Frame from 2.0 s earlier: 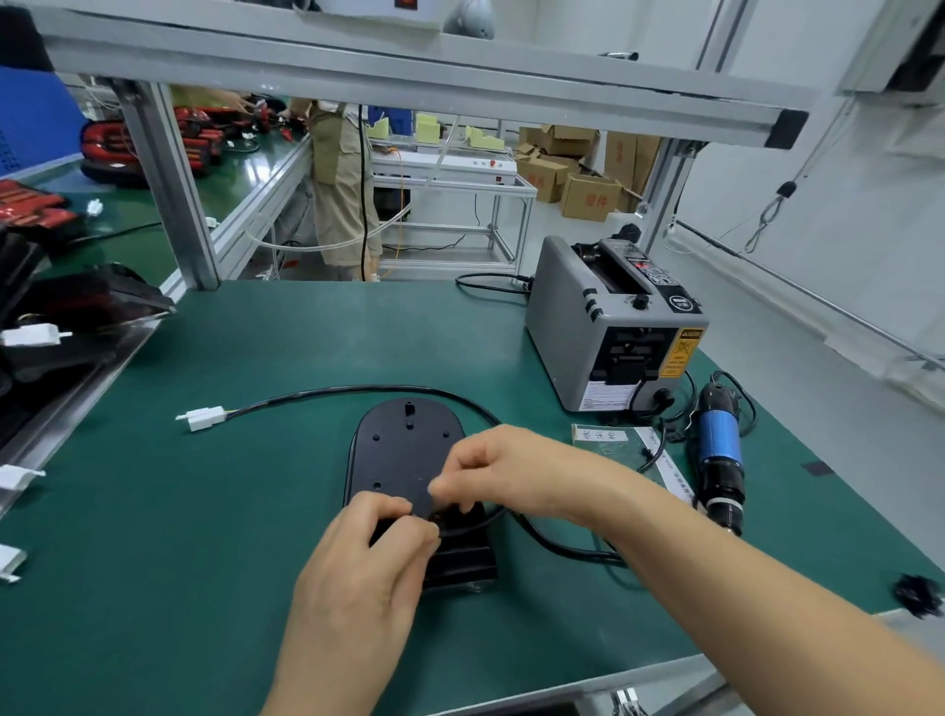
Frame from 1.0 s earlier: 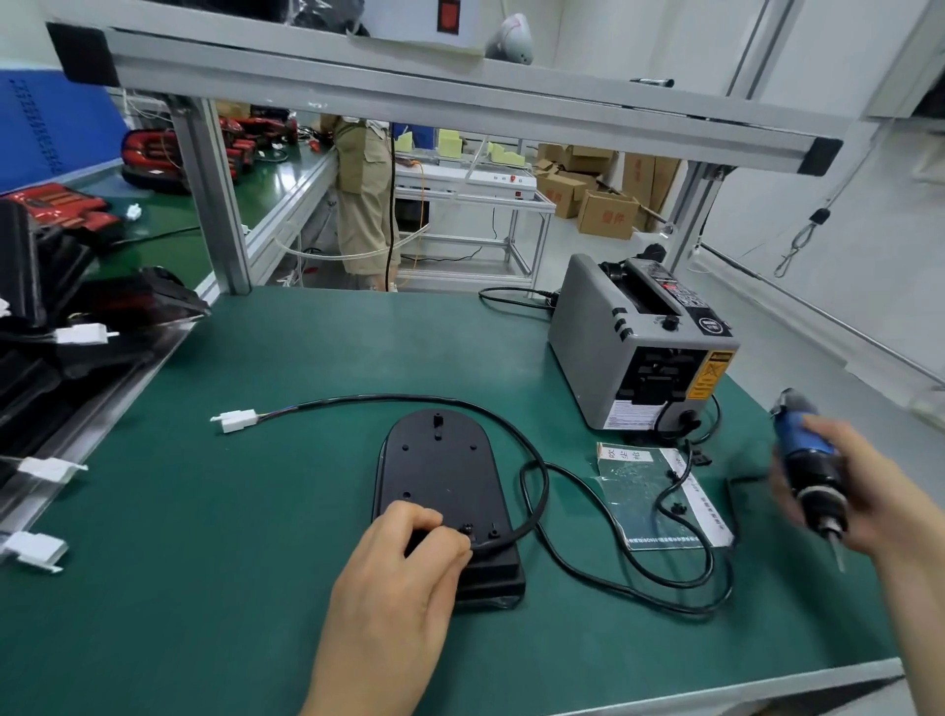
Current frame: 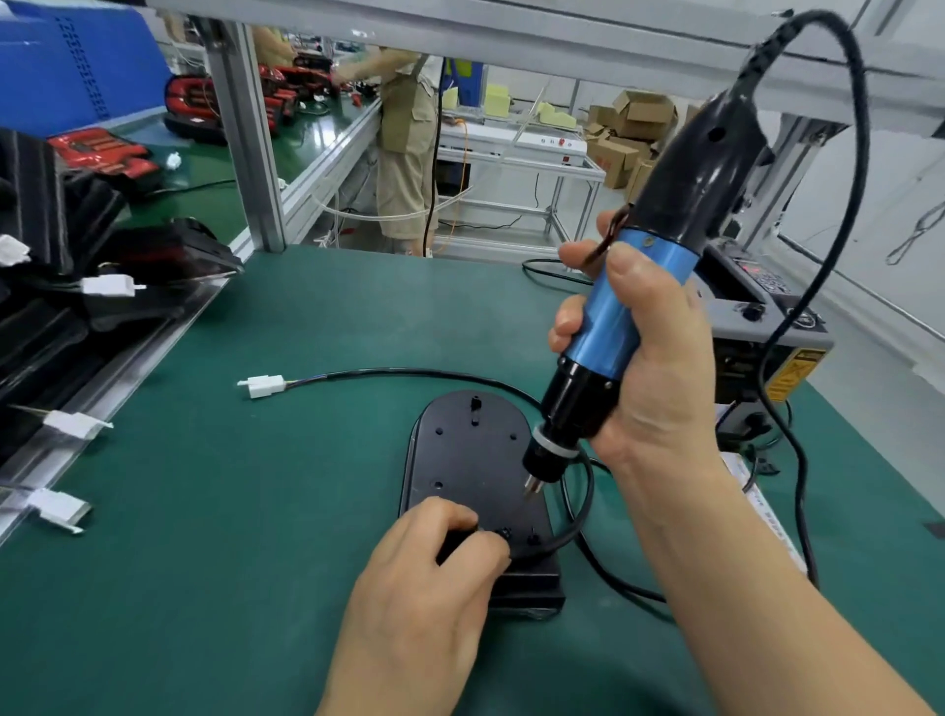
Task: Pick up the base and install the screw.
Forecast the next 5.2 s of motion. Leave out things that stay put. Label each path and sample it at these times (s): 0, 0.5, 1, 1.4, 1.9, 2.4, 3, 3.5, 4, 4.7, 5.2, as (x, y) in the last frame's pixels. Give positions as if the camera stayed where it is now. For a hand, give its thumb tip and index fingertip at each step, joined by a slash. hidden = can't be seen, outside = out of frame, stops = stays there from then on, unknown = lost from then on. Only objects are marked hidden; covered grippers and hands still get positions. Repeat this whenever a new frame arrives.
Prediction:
black plastic base with cable and white connector: (480, 500) (479, 500) (476, 501) (478, 502) (479, 502) (481, 501) (488, 498) (491, 500) (489, 501) (492, 500) (502, 501)
blue and black electric screwdriver: (635, 288) (598, 302) (548, 309) (578, 322) hidden hidden (904, 459) (841, 486) (823, 488) (835, 492) (856, 494)
left hand: (486, 568)/(497, 560) (486, 564)/(496, 555) (488, 561)/(497, 549) (492, 557)/(498, 551) (495, 553)/(498, 551) (501, 558)/(501, 561) (513, 563)/(523, 541) (513, 559)/(525, 537) (513, 562)/(524, 540) (510, 559)/(521, 535) (532, 549)/(526, 528)
right hand: (595, 250)/(592, 240) (565, 266)/(564, 249) (515, 281)/(523, 257) (538, 285)/(540, 254) (534, 295)/(546, 268) (594, 288)/(593, 265) (879, 385)/(849, 405) (795, 427)/(803, 457) (773, 431)/(789, 463) (779, 436)/(826, 447) (745, 375)/(748, 363)

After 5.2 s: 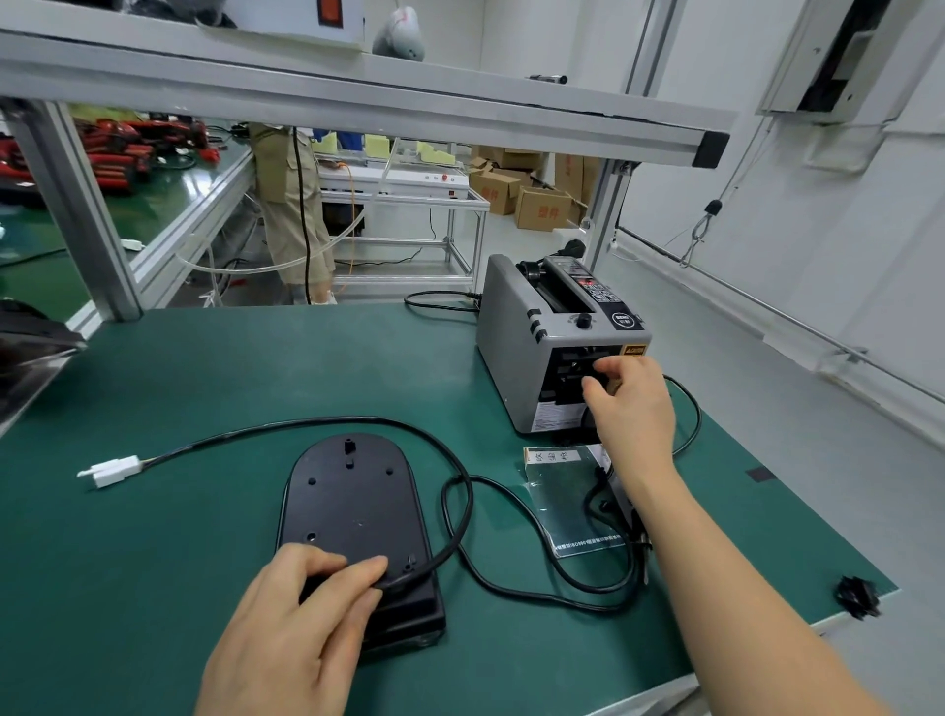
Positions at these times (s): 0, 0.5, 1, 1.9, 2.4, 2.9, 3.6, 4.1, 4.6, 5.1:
blue and black electric screwdriver: (636, 464) (625, 462) (610, 460) stops
small piece of black tape: hidden hidden hidden hidden hidden hidden (506, 412) (368, 479) (361, 501) (354, 506)
left hand: (381, 579)/(394, 560) (376, 596)/(394, 563) (380, 578)/(394, 562) (374, 594)/(393, 565) (378, 578)/(393, 563) (383, 583)/(393, 565) (375, 581)/(393, 571) (364, 492)/(363, 496) (364, 506)/(364, 512) (353, 523)/(364, 511)
right hand: (589, 375)/(592, 364) (587, 373)/(581, 378) (572, 402)/(567, 402) (760, 486)/(749, 489) (588, 365)/(587, 390) (582, 370)/(589, 388) (508, 413)/(511, 420) (373, 488)/(375, 496) (365, 511)/(344, 493) (351, 520)/(352, 517)

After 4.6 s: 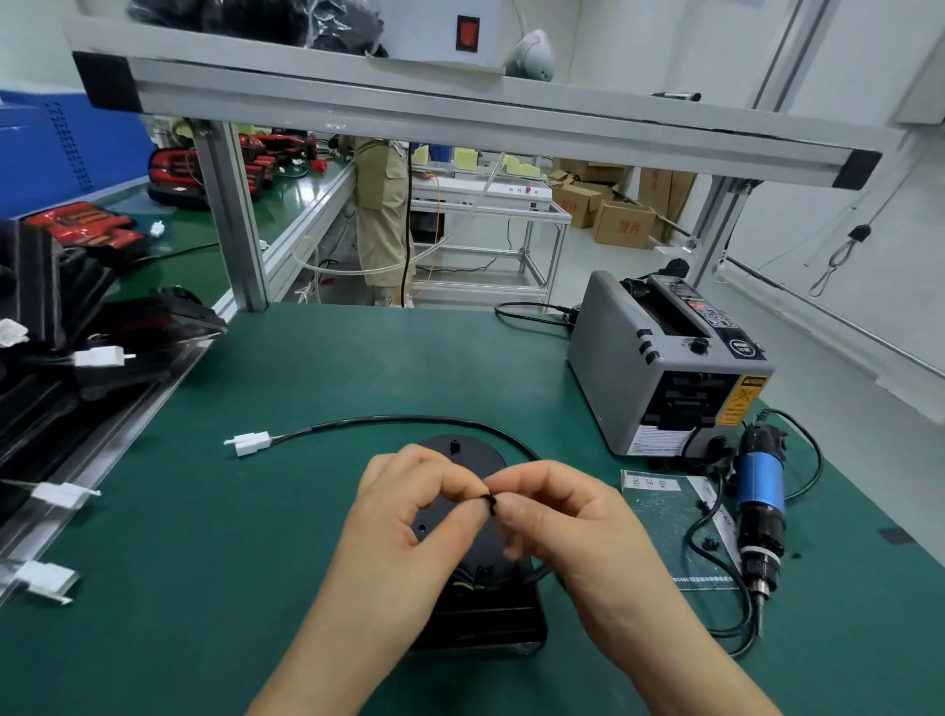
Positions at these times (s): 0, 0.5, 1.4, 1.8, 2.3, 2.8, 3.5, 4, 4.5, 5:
small piece of black tape: (490, 502) (485, 506) (473, 504) (498, 523) (509, 522) (492, 533) (559, 653) stops
left hand: (488, 507)/(495, 513) (483, 521)/(495, 512) (475, 499)/(476, 526) (487, 525)/(503, 528) (473, 527)/(483, 544) (479, 532)/(488, 545) (467, 522)/(487, 533) (466, 518)/(483, 529) (467, 516)/(483, 526) (488, 519)/(488, 532)
right hand: (494, 511)/(474, 492) (483, 519)/(489, 516) (483, 533)/(485, 502) (510, 530)/(512, 541) (513, 517)/(518, 533) (499, 534)/(494, 543) (569, 608)/(579, 618) (686, 419)/(677, 419) (695, 399)/(692, 410) (696, 392)/(702, 405)

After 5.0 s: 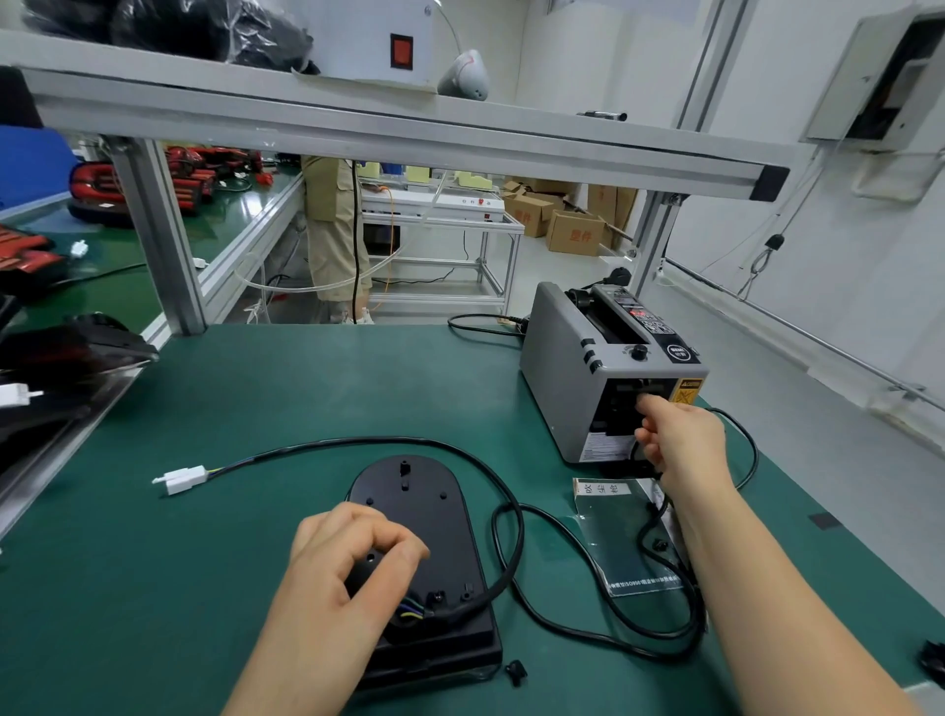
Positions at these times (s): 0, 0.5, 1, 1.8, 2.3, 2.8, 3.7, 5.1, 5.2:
black plastic base with cable and white connector: (424, 570) (424, 570) (410, 571) (410, 573) (410, 574) (406, 577) (403, 572) stops
small piece of black tape: hidden (628, 409) (400, 537) (367, 555) (373, 556) (373, 559) hidden hidden hidden
left hand: (433, 545)/(434, 559) (400, 544)/(415, 556) (330, 520)/(356, 502) (338, 538)/(351, 498) (358, 539)/(353, 499) (364, 533)/(356, 500) (291, 608)/(369, 557) (285, 590)/(376, 531) (280, 595)/(378, 531)
right hand: (640, 397)/(645, 410) (637, 407)/(643, 420) (401, 529)/(419, 538) (363, 544)/(373, 551) (366, 540)/(377, 553) (367, 540)/(382, 548) (432, 540)/(396, 523) stops

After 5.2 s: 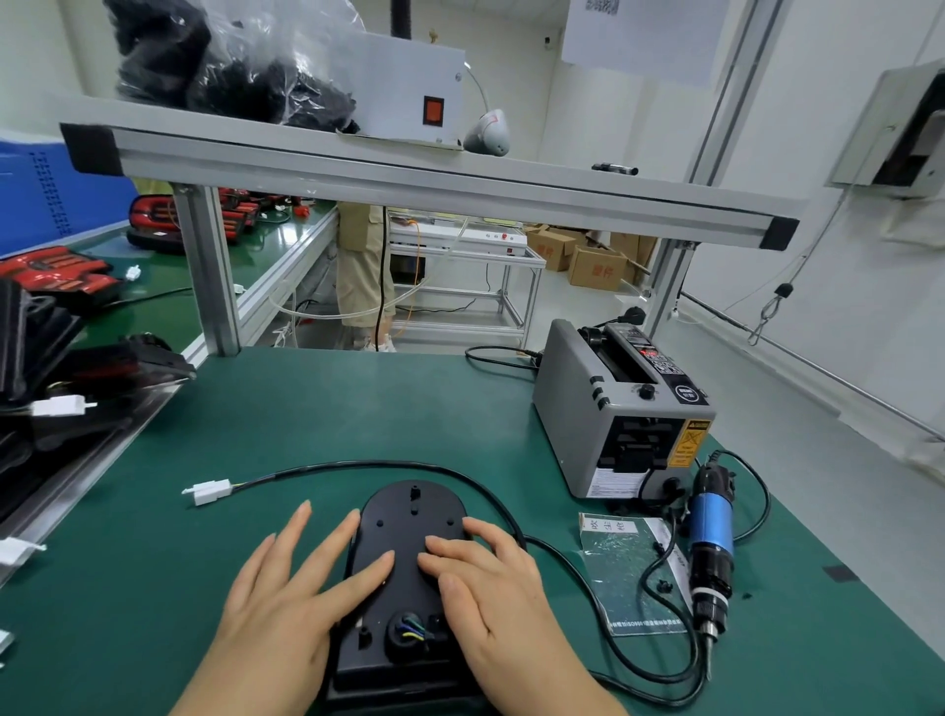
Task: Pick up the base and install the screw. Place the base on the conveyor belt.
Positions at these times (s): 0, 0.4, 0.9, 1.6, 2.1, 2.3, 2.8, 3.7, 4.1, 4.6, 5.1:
black plastic base with cable and white connector: (409, 590) (412, 596) (418, 596) (417, 592) (416, 567) (407, 561) (319, 463) outside outside outside outside
left hand: (291, 606)/(386, 552) (331, 539)/(378, 485) (253, 490)/(258, 487) (349, 591)/(358, 570) (382, 604)/(339, 577) (383, 595)/(324, 569) (325, 502)/(247, 482) outside outside outside outside
right hand: (438, 564)/(405, 543) (444, 570)/(414, 545) (493, 582)/(516, 619) (457, 568)/(490, 616) (468, 529)/(476, 552) (457, 513)/(446, 526) (380, 396)/(350, 421) (355, 450)/(326, 458) (356, 467)/(327, 476) (370, 480)/(340, 491) (427, 511)/(408, 512)

